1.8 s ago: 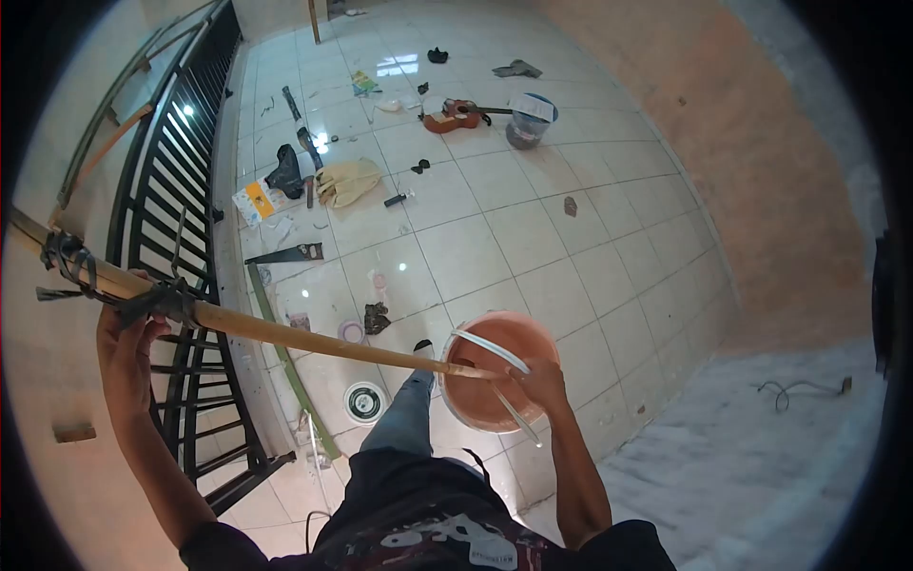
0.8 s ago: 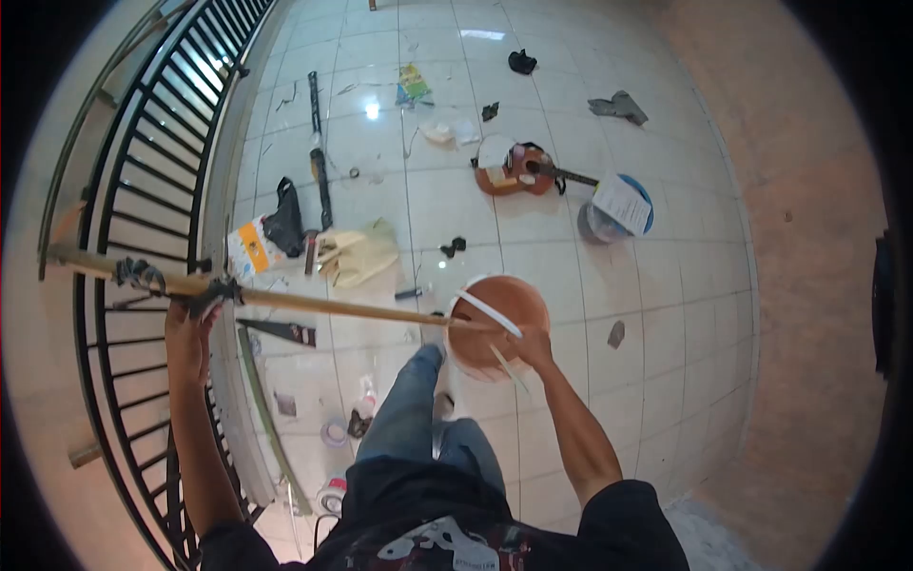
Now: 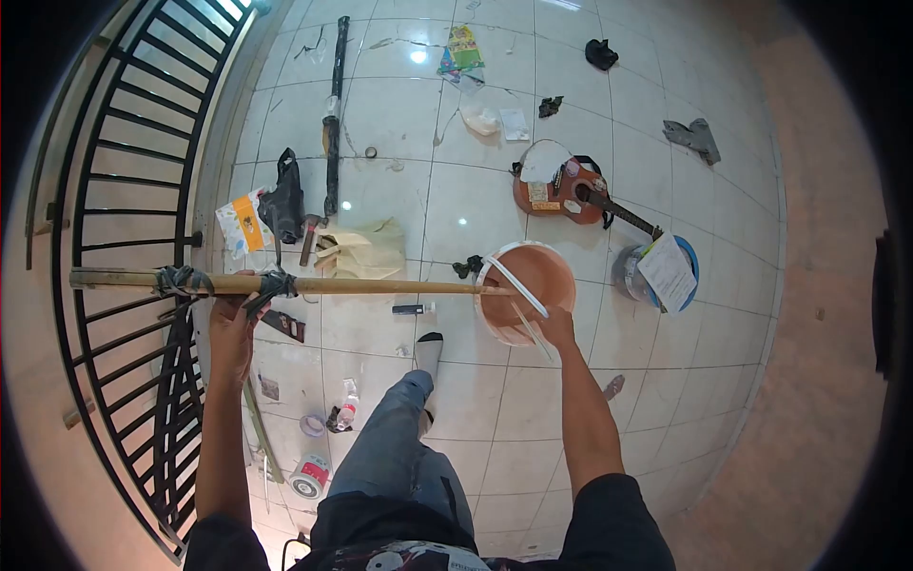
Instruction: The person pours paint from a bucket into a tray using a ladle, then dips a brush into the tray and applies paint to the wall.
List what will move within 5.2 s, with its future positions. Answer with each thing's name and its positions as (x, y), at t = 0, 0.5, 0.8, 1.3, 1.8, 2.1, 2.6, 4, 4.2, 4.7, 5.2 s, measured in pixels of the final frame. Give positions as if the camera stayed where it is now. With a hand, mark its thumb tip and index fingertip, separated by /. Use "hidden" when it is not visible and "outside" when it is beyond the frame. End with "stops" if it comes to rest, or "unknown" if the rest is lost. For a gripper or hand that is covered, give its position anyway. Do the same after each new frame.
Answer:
long bamboo pole with black ties: (285, 285) (322, 331) (280, 341) (280, 341) (280, 341) (280, 341) hidden hidden hidden hidden hidden
left hand: (251, 293)/(249, 274) (252, 345)/(248, 319) (289, 416)/(277, 390) unknown
right hand: (535, 313)/(539, 315) (519, 355)/(525, 331) (518, 415)/(528, 390) (548, 445)/(556, 441) (497, 487)/(501, 472) (454, 520)/(452, 507) (344, 495)/(348, 490) (251, 555)/(246, 548) (233, 553)/(233, 548) outside outside

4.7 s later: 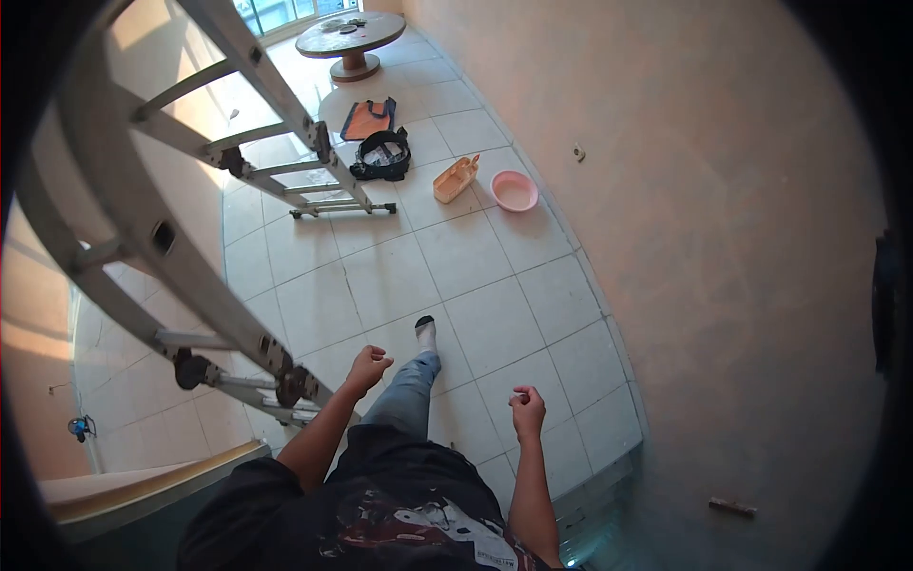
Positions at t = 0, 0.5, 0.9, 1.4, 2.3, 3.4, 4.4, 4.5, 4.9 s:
orange rectangular paint tray: (455, 180) (455, 180) (455, 180) (454, 184) (455, 156) (453, 256) (389, 536) (379, 548) outside
paintbrush with orange handle: (468, 166) (468, 166) (468, 166) (468, 166) (476, 137) (458, 208) outside outside outside
left hand: (391, 359)/(383, 355) (401, 232)/(395, 237) (414, 196)/(414, 203) (432, 189)/(431, 197) (429, 160)/(427, 162) (477, 308)/(441, 313) outside/(437, 570) outside outside
right hand: (512, 398)/(516, 391) (521, 231)/(515, 236) (498, 174)/(496, 179) (474, 165)/(476, 171) (480, 135)/(480, 141) (454, 213)/(445, 206) outside outside outside

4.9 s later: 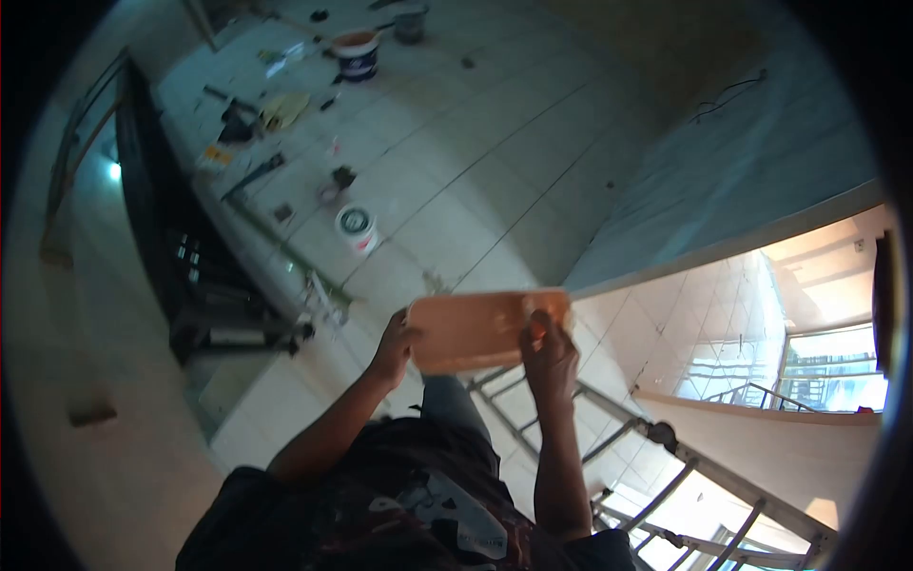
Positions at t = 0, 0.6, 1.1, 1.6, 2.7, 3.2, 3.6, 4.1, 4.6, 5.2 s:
orange rectangular paint tray: (486, 331) (537, 153) (562, 73) (594, 47) (630, 36) (643, 40) (643, 35) (638, 27) (639, 29) (645, 31)
paintbrush with orange handle: (535, 325) (535, 141) (566, 61) (603, 48) (648, 36) (648, 36) (645, 19) (646, 21) (653, 31) (643, 18)
left hand: (420, 334)/(420, 308) (483, 149)/(488, 149) (523, 58)/(529, 65) (566, 35)/(568, 41) (613, 22)/(610, 28) (626, 27)/(623, 33) (627, 21)/(626, 29) (624, 14)/(622, 22) (626, 17)/(623, 24) (630, 18)/(629, 26)
right hand: (530, 333)/(537, 317) (535, 140)/(537, 132) (562, 55)/(565, 59) (602, 47)/(606, 46) (646, 35)/(648, 36) (648, 35)/(649, 35) (643, 18)/(645, 19) (644, 19)/(646, 21) (652, 30)/(653, 31) (643, 18)/(645, 18)

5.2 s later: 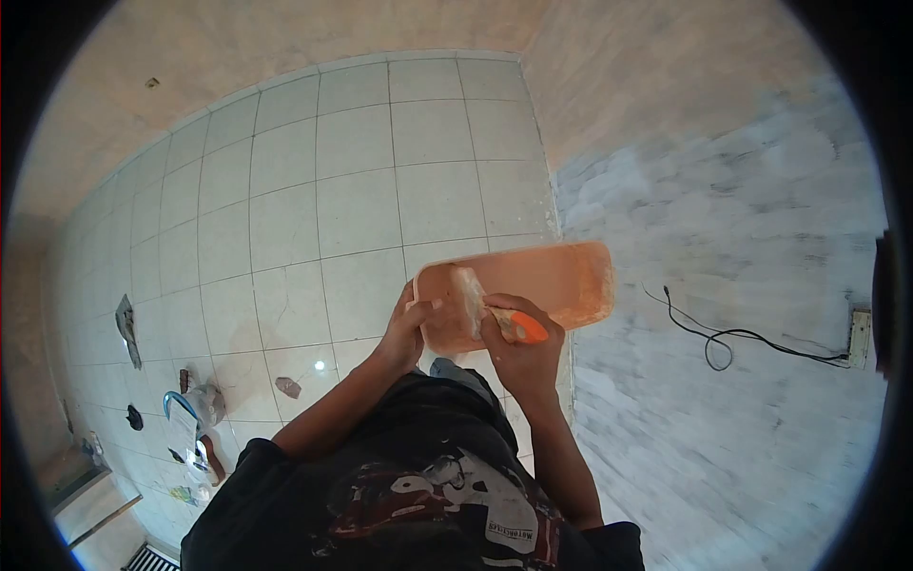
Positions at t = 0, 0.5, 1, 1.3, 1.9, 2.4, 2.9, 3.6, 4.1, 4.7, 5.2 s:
orange rectangular paint tray: (512, 295) (518, 282) (528, 285) (541, 291) (544, 291) (551, 277) (559, 280) (561, 277) (566, 287) (570, 294) (572, 304)
paintbrush with orange handle: (496, 315) (512, 286) (588, 284) (596, 288) (555, 296) (606, 276) (581, 279) (541, 282) (574, 287) (621, 303) (580, 301)
left hand: (436, 306)/(441, 278) (445, 289)/(443, 263) (464, 286)/(453, 259) (479, 288)/(468, 260) (480, 285)/(473, 261) (488, 274)/(479, 251) (501, 270)/(488, 250) (501, 261)/(492, 248) (504, 273)/(495, 254) (516, 280)/(501, 259) (521, 286)/(502, 265)
right hand: (494, 318)/(498, 301) (502, 288)/(505, 275) (578, 285)/(583, 275) (593, 295)/(596, 284) (551, 305)/(556, 291) (605, 281)/(608, 270) (578, 284)/(581, 276) (530, 284)/(537, 274) (562, 284)/(569, 276) (620, 308)/(623, 300) (579, 308)/(583, 298)

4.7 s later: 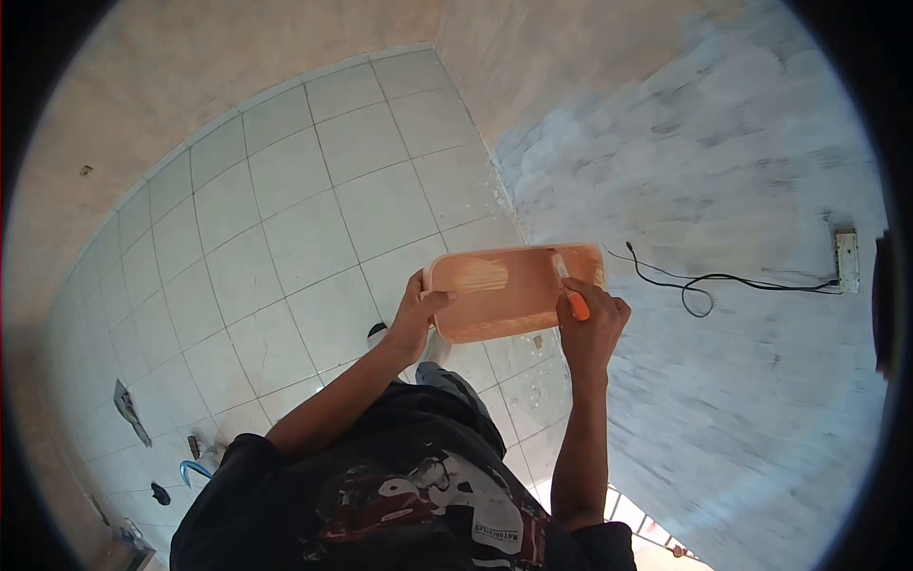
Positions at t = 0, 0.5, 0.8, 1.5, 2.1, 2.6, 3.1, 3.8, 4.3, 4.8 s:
orange rectangular paint tray: (515, 291) (520, 300) (517, 298) (524, 301) (526, 307) (527, 310) (534, 307) (531, 303) (533, 312) (535, 321)
paintbrush with orange handle: (569, 290) (523, 300) (500, 309) (499, 310) (534, 312) (552, 317) (554, 308) (590, 315) (574, 324) (581, 334)
left hand: (451, 295)/(438, 271) (459, 299)/(441, 275) (452, 295)/(442, 277) (452, 294)/(448, 273) (456, 303)/(455, 284) (467, 301)/(450, 280) (476, 298)/(459, 281) (468, 299)/(457, 277) (470, 308)/(461, 285) (478, 316)/(467, 291)
right hand: (569, 295)/(570, 286) (524, 307)/(526, 296) (495, 315)/(498, 301) (489, 314)/(494, 303) (522, 315)/(528, 304) (549, 318)/(553, 310) (556, 311)/(557, 305) (583, 320)/(588, 310) (568, 330)/(572, 320) (580, 338)/(582, 330)

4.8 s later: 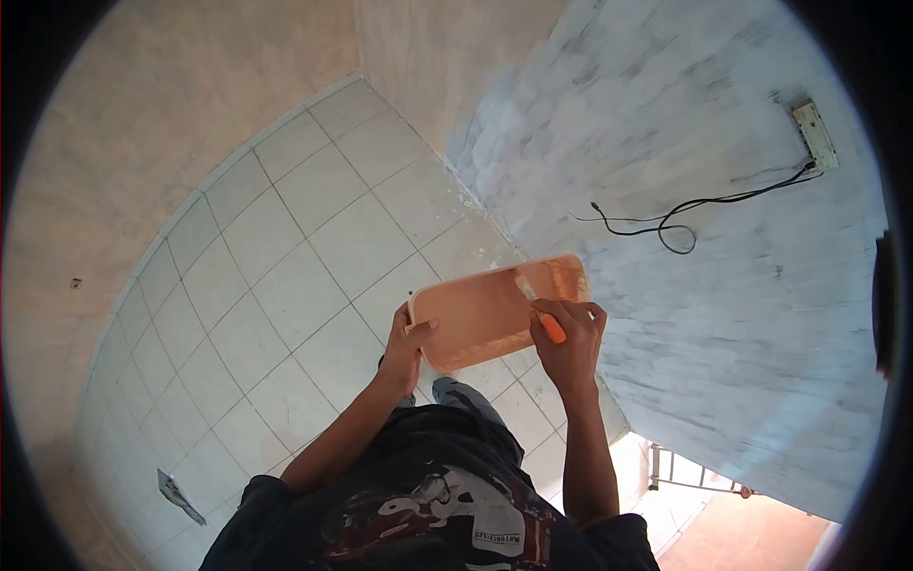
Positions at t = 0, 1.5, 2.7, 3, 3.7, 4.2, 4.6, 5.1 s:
orange rectangular paint tray: (496, 311) (517, 304) (504, 272) (468, 280) (435, 329) (533, 394) (609, 466) (635, 487)
paintbrush with orange handle: (539, 311) (582, 286) (543, 287) (484, 292) (496, 330) (602, 422) (650, 497) (655, 506)
left hand: (433, 324)/(425, 302) (462, 316)/(449, 297) (448, 291)/(426, 280) (418, 298)/(410, 292) (359, 356)/(369, 330) (468, 403)/(482, 376) (586, 466)/(587, 446) (631, 469)/(623, 457)
right hand: (541, 316)/(539, 307) (580, 281)/(585, 282) (526, 294)/(533, 286) (468, 300)/(473, 287) (511, 332)/(544, 307) (620, 416)/(647, 404) (667, 508)/(673, 498) (667, 525)/(658, 517)

